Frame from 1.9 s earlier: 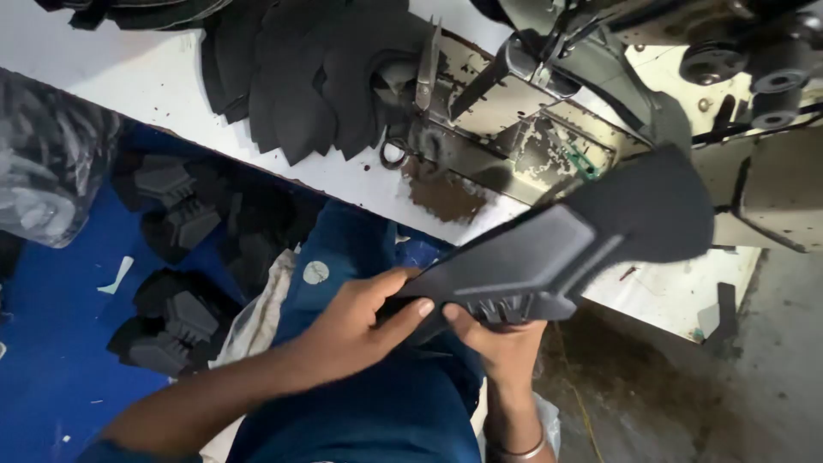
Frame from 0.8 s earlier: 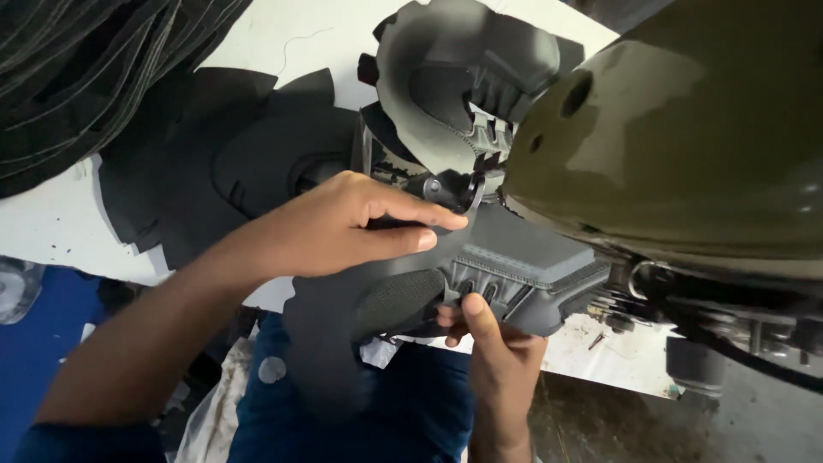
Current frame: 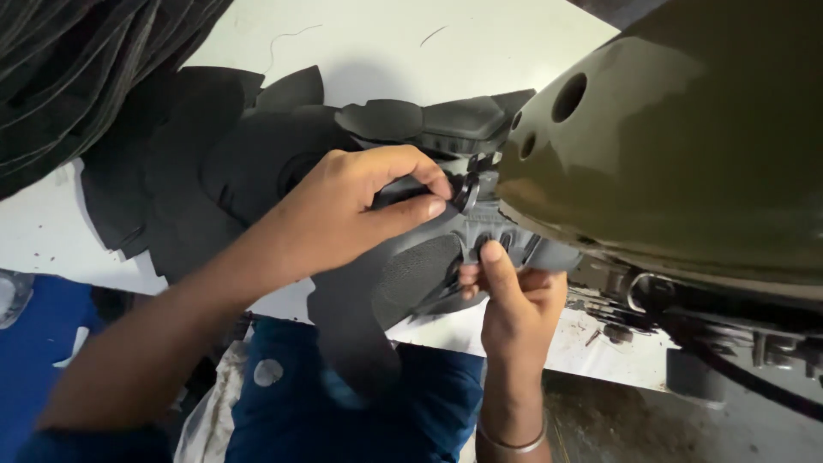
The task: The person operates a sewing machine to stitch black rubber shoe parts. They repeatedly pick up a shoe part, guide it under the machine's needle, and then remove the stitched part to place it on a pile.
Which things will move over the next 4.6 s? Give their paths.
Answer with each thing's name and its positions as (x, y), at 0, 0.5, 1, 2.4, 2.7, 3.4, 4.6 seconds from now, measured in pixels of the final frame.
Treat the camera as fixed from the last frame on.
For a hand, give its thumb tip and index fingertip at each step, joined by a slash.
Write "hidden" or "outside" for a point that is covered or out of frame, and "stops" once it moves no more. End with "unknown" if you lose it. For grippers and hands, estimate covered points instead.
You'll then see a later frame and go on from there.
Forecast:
black shoe upper: (444, 251) (465, 177) (478, 135) (455, 166) (469, 166) (469, 161) (469, 229)
metal scissors: (344, 204) (344, 204) (344, 204) (364, 224) (364, 200) stops
left hand: (435, 206)/(439, 192) (433, 257)/(436, 197) (456, 229)/(450, 161) (289, 162)/(208, 66) (439, 313)/(442, 251) (437, 280)/(444, 254) (430, 287)/(445, 250)
right hand: (494, 247)/(499, 237) (528, 200)/(522, 190) (614, 266)/(637, 258) (374, 265)/(383, 279) (491, 302)/(501, 287) (497, 211)/(516, 180) (486, 241)/(522, 214)

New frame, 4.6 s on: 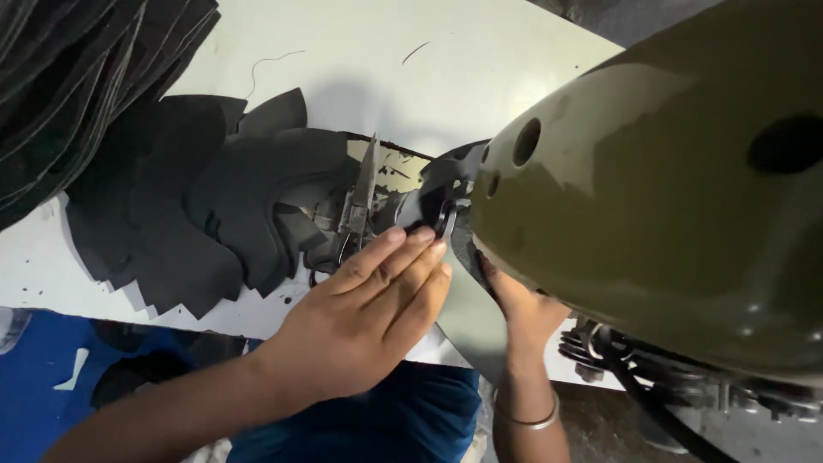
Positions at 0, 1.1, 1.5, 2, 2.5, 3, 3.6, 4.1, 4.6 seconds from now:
black shoe upper: (463, 244) (475, 301) (473, 296) (451, 247) (459, 104) (482, 80) (435, 122) stops
curved black toe piece: hidden hidden hidden hidden hidden hidden (179, 192) (399, 336) (456, 342)
left hand: (423, 304)/(439, 265) (387, 306)/(417, 266) (410, 242)/(460, 172) (427, 207)/(459, 122) (426, 211)/(376, 102) (426, 205)/(390, 130) (151, 217)/(109, 190) unknown
right hand: (484, 248)/(522, 220) (464, 282)/(466, 297) (453, 307)/(489, 276) (480, 265)/(502, 235) (579, 210)/(596, 188) (696, 214)/(722, 209) (373, 327)/(383, 302) (386, 364)/(387, 334) (438, 366)/(441, 337)

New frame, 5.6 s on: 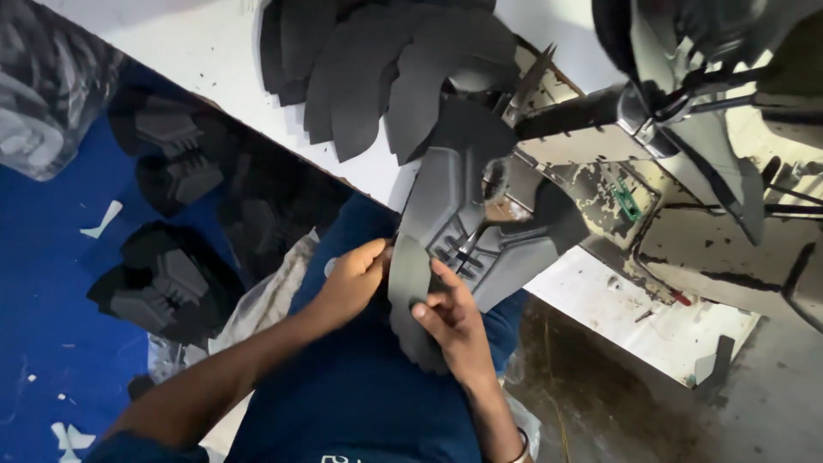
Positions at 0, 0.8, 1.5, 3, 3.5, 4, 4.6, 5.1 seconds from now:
black shoe upper: (469, 231) (469, 236) (471, 239) (587, 202) (585, 181) (584, 167) (602, 110) (651, 65)
curved black toe piece: (409, 302) (401, 319) (399, 326) (440, 214) (441, 199) (482, 219) (519, 220) (562, 198)
left hand: (395, 254)/(398, 261) (410, 264)/(412, 264) (417, 274)/(415, 274) (612, 143)/(637, 130) (633, 115)/(634, 110) (637, 105)/(638, 91) (612, 142)/(619, 93) (597, 120)/(585, 75)
right hand: (417, 312)/(436, 264) (417, 329)/(441, 276) (463, 342)/(471, 318) (599, 215)/(597, 207) (619, 185)/(609, 184) (651, 155)/(657, 143) (660, 162)/(680, 145) (615, 284)/(614, 268)

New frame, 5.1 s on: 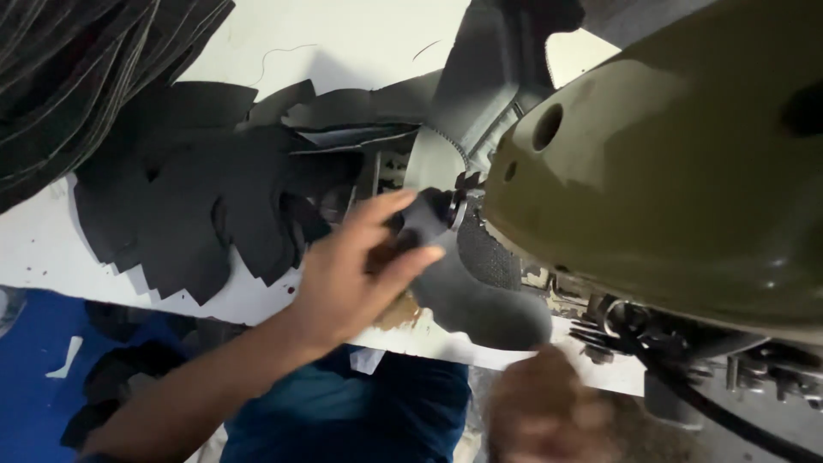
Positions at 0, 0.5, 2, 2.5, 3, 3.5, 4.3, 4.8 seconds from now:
black shoe upper: (360, 118) (373, 65) hidden hidden hidden hidden hidden hidden
black shoe upper: (482, 148) (505, 169) (475, 183) (470, 165) (468, 172) (460, 236) (459, 281) (474, 304)
curved black toe piece: (450, 283) (475, 286) (454, 287) (456, 288) (457, 281) (453, 281) (438, 274) (429, 237)
metal scissors: (360, 193) (374, 235) (362, 221) stops
left hand: (416, 246)/(399, 192) (315, 86)/(326, 65) (437, 314)/(451, 272) (434, 307)/(445, 270) (440, 304)/(441, 259) (424, 300)/(436, 261) (411, 323)/(432, 281) (391, 306)/(420, 277)
right hand: (529, 360)/(528, 338) (376, 296)/(387, 294) (559, 313)/(576, 305) (542, 243)/(559, 226) (518, 237)/(530, 210) (475, 258)/(489, 223) (478, 282)/(481, 281) (462, 307)/(463, 300)

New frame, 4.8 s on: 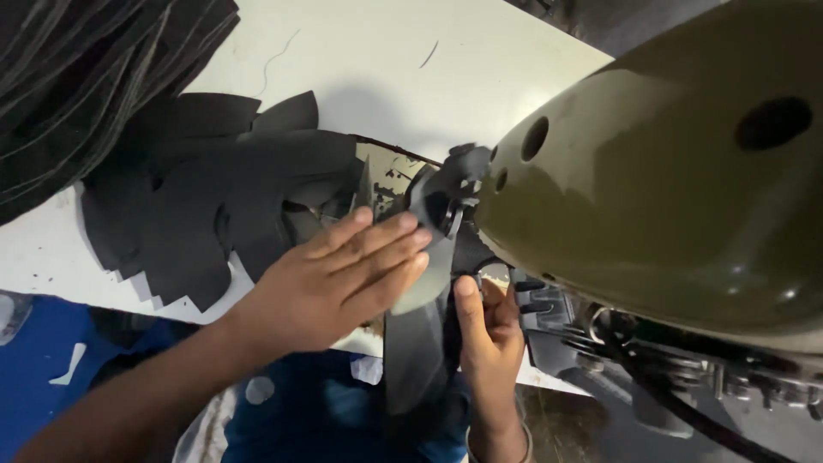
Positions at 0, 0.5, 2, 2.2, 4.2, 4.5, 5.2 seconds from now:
black shoe upper: (476, 283) (477, 284) (489, 72) (473, 71) (497, 132) stops
curved black toe piece: (431, 219) (430, 198) (406, 65) (399, 39) (405, 89) stops
curved black toe piece: hidden hidden hidden hidden (438, 330) (466, 343) (439, 359)
left hand: (391, 284)/(419, 255) (412, 256)/(436, 221) (457, 174)/(420, 97) (436, 183)/(408, 111) unknown
right hand: (464, 287)/(466, 281) (449, 304)/(487, 270) (569, 245)/(596, 223) (581, 256)/(616, 235) (415, 363)/(418, 336) (439, 373)/(446, 346) (452, 379)/(466, 349)

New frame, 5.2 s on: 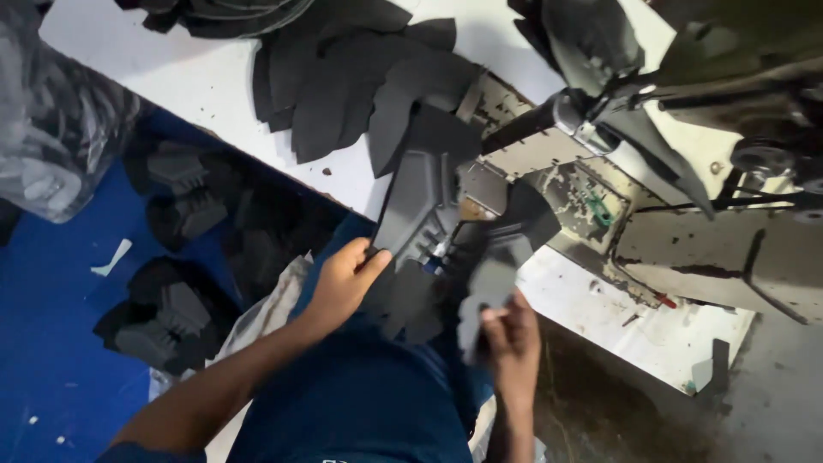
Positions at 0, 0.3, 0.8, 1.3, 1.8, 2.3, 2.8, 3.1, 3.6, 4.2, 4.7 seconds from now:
black shoe upper: (444, 231) (451, 236) (451, 240) (453, 245) (448, 245) (531, 275) (601, 290) (581, 216) (564, 173) (567, 151) (579, 126)
curved black toe piece: (486, 296) (400, 305) (389, 306) (393, 320) (392, 322) (412, 339) (480, 314) (472, 237) (455, 168) (489, 167) (524, 206)
left hand: (384, 255)/(370, 263) (377, 255)/(381, 269) (385, 264)/(393, 269) (391, 265)/(402, 265) (390, 270)/(394, 269) (428, 323)/(439, 306) (508, 289)/(536, 263) (547, 188)/(571, 168) (560, 128)/(579, 125) (574, 108)/(573, 102) (555, 167)/(567, 132)
right hand: (497, 314)/(512, 294) (409, 320)/(429, 270) (396, 316)/(418, 269) (414, 353)/(434, 301) (430, 352)/(432, 330) (454, 343)/(473, 289) (521, 318)/(543, 302) (556, 249)/(571, 236) (556, 203)/(546, 203) (592, 162)/(592, 158) (613, 180)/(603, 176)

